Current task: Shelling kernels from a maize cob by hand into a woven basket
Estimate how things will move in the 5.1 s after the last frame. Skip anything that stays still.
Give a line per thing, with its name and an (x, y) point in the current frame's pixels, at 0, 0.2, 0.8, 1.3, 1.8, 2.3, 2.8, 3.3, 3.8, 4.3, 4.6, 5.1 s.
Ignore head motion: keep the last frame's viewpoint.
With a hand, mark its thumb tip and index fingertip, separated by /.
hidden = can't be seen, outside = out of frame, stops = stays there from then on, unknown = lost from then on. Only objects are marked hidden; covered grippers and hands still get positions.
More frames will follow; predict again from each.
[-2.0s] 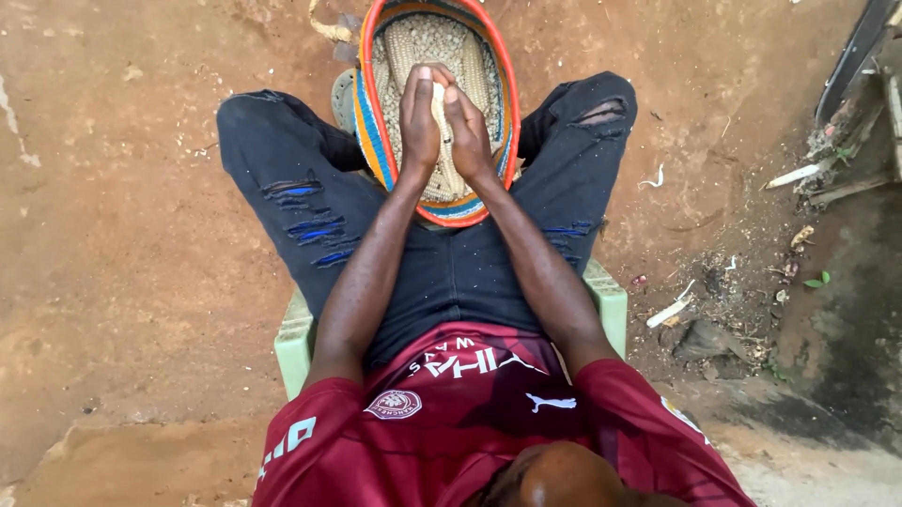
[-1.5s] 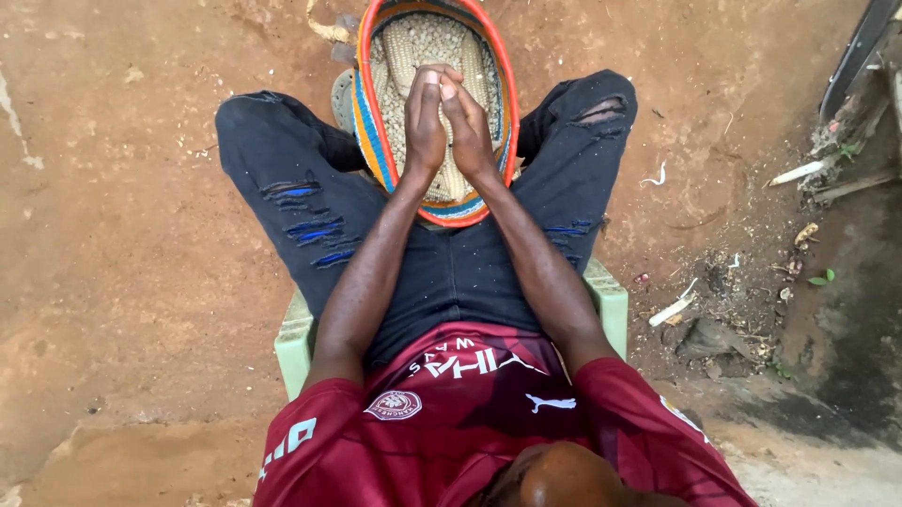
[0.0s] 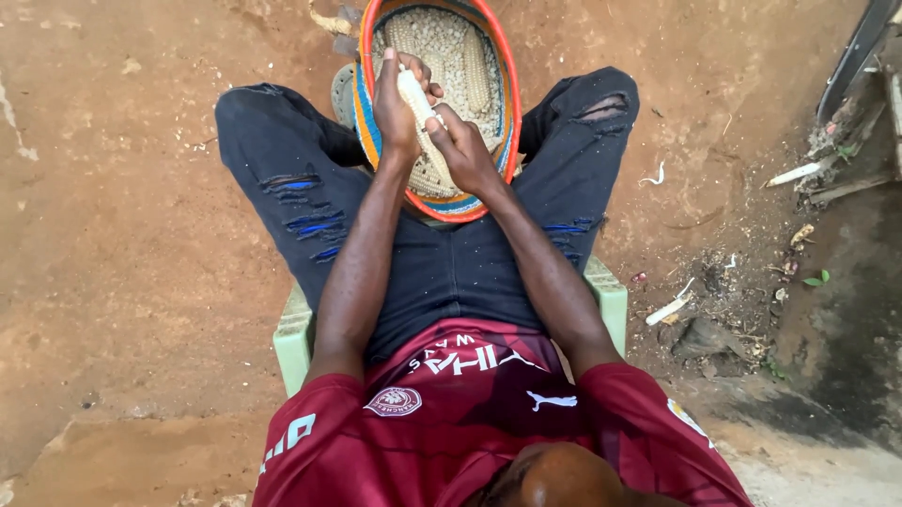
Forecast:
partly shelled white maize cob: (426, 124) (425, 124) (432, 126) (429, 106) (425, 114) (423, 125) (424, 85) (423, 93) (410, 87) (412, 87) stops
left hand: (391, 52)/(420, 77) (391, 54)/(420, 79) (403, 57)/(429, 81) (432, 54)/(429, 51) (414, 49)/(415, 47) (408, 51)/(415, 56) (402, 52)/(429, 51) (400, 54)/(429, 51) (382, 50)/(413, 45) (384, 48)/(414, 41) (403, 52)/(416, 49) (401, 51)/(416, 51)
right hand: (429, 122)/(427, 129) (431, 120)/(435, 137) (444, 107)/(421, 101) (444, 116)/(433, 134) (431, 133)/(433, 142) (447, 121)/(444, 153) (437, 120)/(431, 123) (456, 111)/(441, 131) (443, 124)/(425, 127) (448, 115)/(425, 122) (435, 121)/(430, 122) (444, 118)/(432, 131)

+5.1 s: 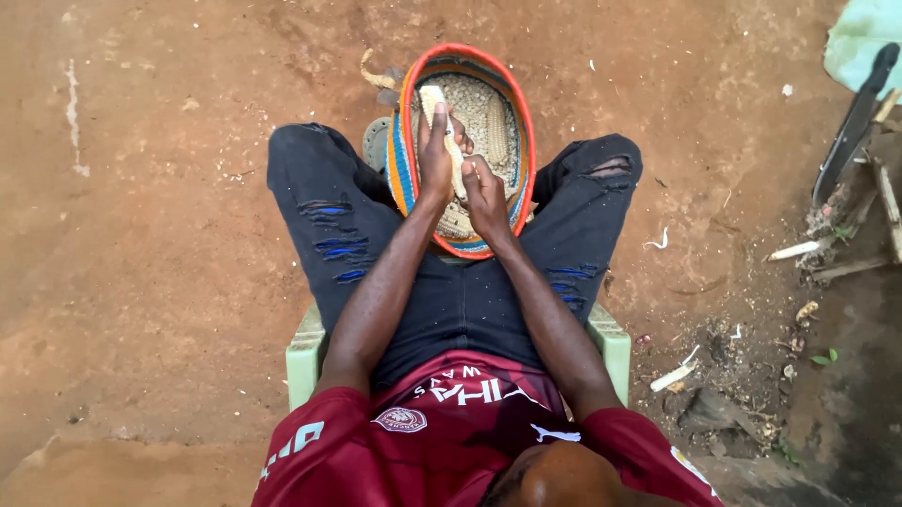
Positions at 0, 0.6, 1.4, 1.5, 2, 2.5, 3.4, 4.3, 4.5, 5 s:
partly shelled white maize cob: (447, 141) (450, 155) (449, 156) (450, 155) (457, 165) (454, 173) (464, 174) (466, 182) stops
left hand: (437, 108)/(449, 109) (427, 101)/(447, 104) (428, 107)/(449, 111) (427, 107)/(448, 112) (445, 112)/(461, 110) (440, 113)/(458, 122) (450, 114)/(480, 127) (455, 120)/(482, 131) (453, 118)/(478, 128) (443, 115)/(460, 138)
right hand: (469, 165)/(457, 176) (445, 174)/(450, 171) (461, 173)/(448, 178) (461, 174)/(449, 178) (458, 162)/(449, 161) (471, 163)/(454, 167) (460, 141)/(455, 131) (480, 137)/(462, 127) (475, 138)/(456, 123) (474, 142)/(454, 146)

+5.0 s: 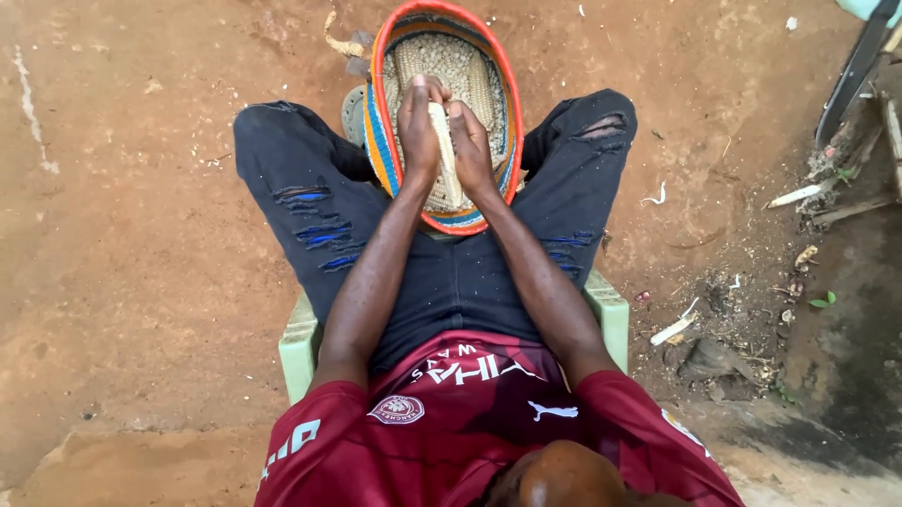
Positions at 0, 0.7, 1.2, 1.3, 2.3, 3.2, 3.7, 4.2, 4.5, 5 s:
partly shelled white maize cob: (445, 154) (437, 147) (436, 146) (431, 141) (426, 124) (422, 128) (424, 129) (428, 128) (431, 104) (436, 102)
left hand: (417, 80)/(439, 104) (394, 74)/(421, 100) (395, 74)/(424, 99) (388, 71)/(419, 96) (412, 68)/(418, 83) (407, 65)/(410, 74) (408, 66)/(411, 74) (408, 64)/(416, 75) (402, 29)/(418, 49) (404, 24)/(423, 43)
right hand: (454, 108)/(433, 114) (445, 127)/(433, 138) (445, 122)/(448, 147) (436, 137)/(445, 151) (438, 137)/(438, 149) (438, 139)/(442, 158) (440, 138)/(436, 163) (443, 129)/(448, 154) (445, 135)/(444, 148) (451, 137)/(447, 138)

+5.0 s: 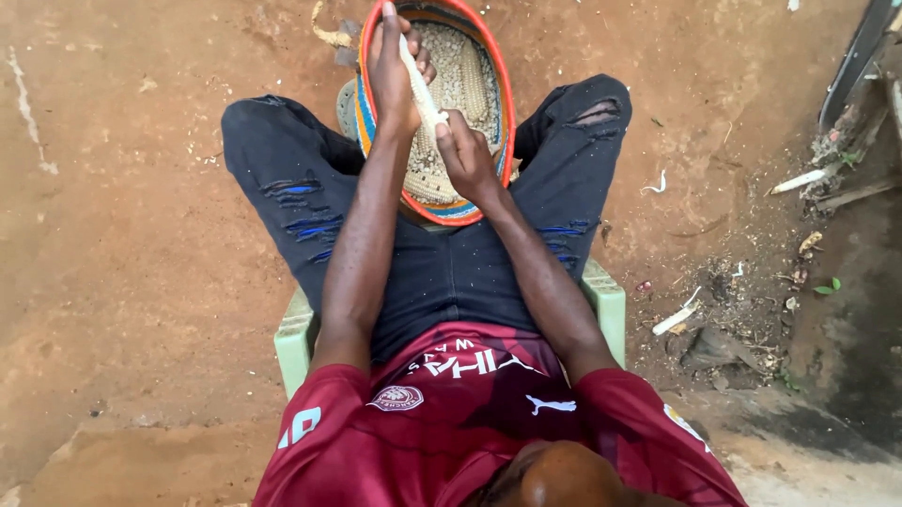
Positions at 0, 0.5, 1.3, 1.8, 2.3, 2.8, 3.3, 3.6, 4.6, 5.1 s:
partly shelled white maize cob: (423, 92) (427, 94) (424, 98) (430, 122) (428, 130) (425, 132) (436, 145) stops
left hand: (387, 12)/(409, 30) (383, 17)/(405, 39) (390, 32)/(415, 51) (400, 54)/(429, 67) (392, 56)/(423, 78) (385, 59)/(418, 80) (418, 76)/(442, 50) (415, 77)/(441, 52) (414, 65)/(433, 83) (405, 65)/(434, 88)
right hand: (439, 127)/(436, 128) (430, 129)/(444, 108) (429, 122)/(437, 133) (421, 109)/(424, 106) (431, 108)/(422, 111) (429, 113)/(425, 122) (428, 96)/(428, 84) (438, 90)/(429, 101) (438, 87)/(422, 85) (445, 91)/(434, 96)

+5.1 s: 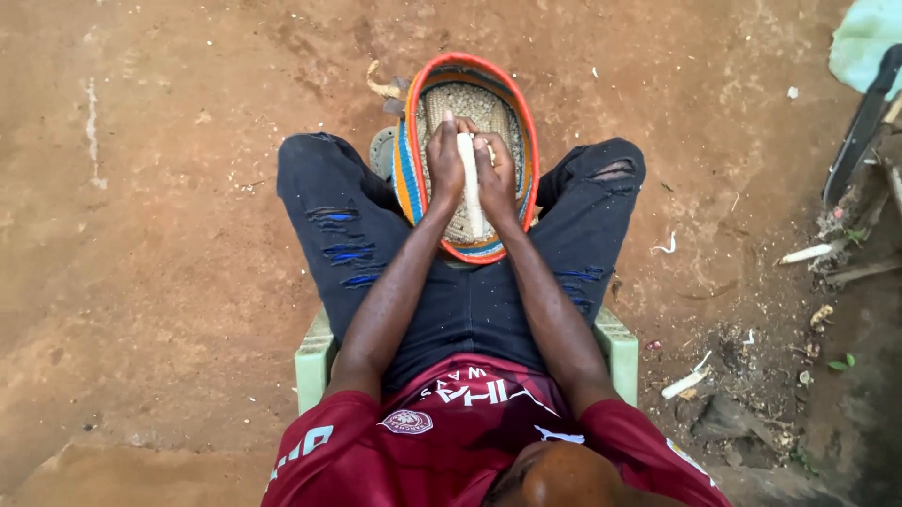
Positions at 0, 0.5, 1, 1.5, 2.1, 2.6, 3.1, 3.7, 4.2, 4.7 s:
partly shelled white maize cob: (471, 183) (451, 161) (542, 119) (739, 250) hidden hidden hidden hidden hidden hidden
striped woven basket with orange rim: (467, 158) (467, 158) (467, 158) (467, 158) (451, 141) (478, 158) stops
slender pale maize cob: hidden hidden hidden hidden hidden (457, 153) (463, 171) (503, 122) stops
short pale maize cob: hidden hidden (489, 202) (489, 202) (489, 202) (489, 202) (489, 202) (487, 204) (455, 178) (442, 187)
left hand: (448, 115)/(470, 136) (411, 106)/(438, 121) (482, 121)/(478, 115) (479, 117)/(485, 119) (384, 82)/(390, 84) (412, 134)/(409, 91) (405, 138)/(408, 98) (409, 134)/(405, 114) (415, 131)/(407, 117) (414, 135)/(414, 99)
right hand: (480, 140)/(469, 143) (465, 150)/(454, 141) (549, 163)/(558, 134) (749, 247)/(740, 238) (443, 154)/(436, 144) (466, 141)/(477, 108) (457, 169)/(462, 140) (486, 202)/(486, 181) (461, 192)/(460, 169) (457, 135)/(484, 113)

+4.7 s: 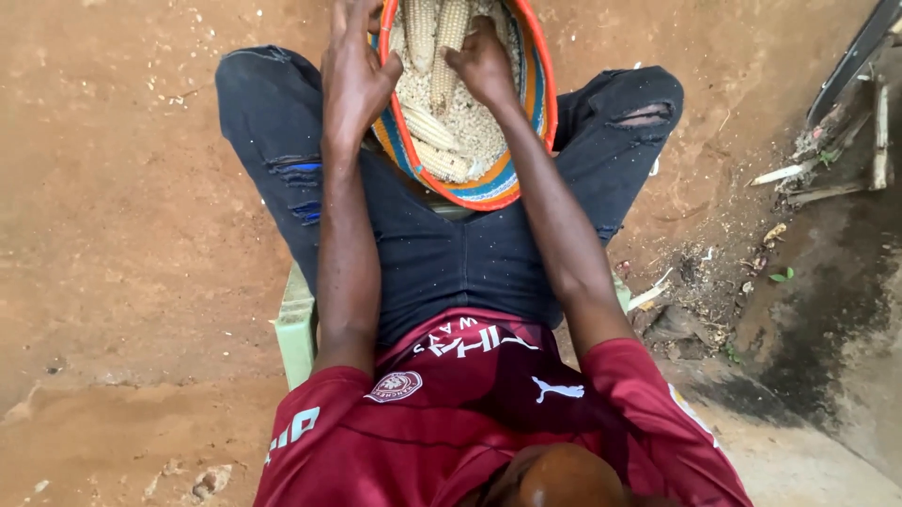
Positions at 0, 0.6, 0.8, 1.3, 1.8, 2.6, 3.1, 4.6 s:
full pale maize cob: (488, 39) (474, 102) (479, 132) (477, 133) (473, 138) (464, 130) (477, 130) (478, 147)
left hand: (389, 55)/(387, 3) (484, 62)/(488, 22) (490, 65)/(499, 63) (488, 62)/(497, 57) (470, 58)/(492, 82) (441, 36)/(451, 24) (461, 42)/(465, 26) (473, 48)/(477, 31)
right hand: (439, 46)/(472, 15) (456, 100)/(471, 74) (459, 131)/(477, 62) (453, 119)/(481, 59) (480, 96)/(459, 71) (461, 76)/(442, 53) (458, 78)/(458, 56) (461, 82)/(451, 66)

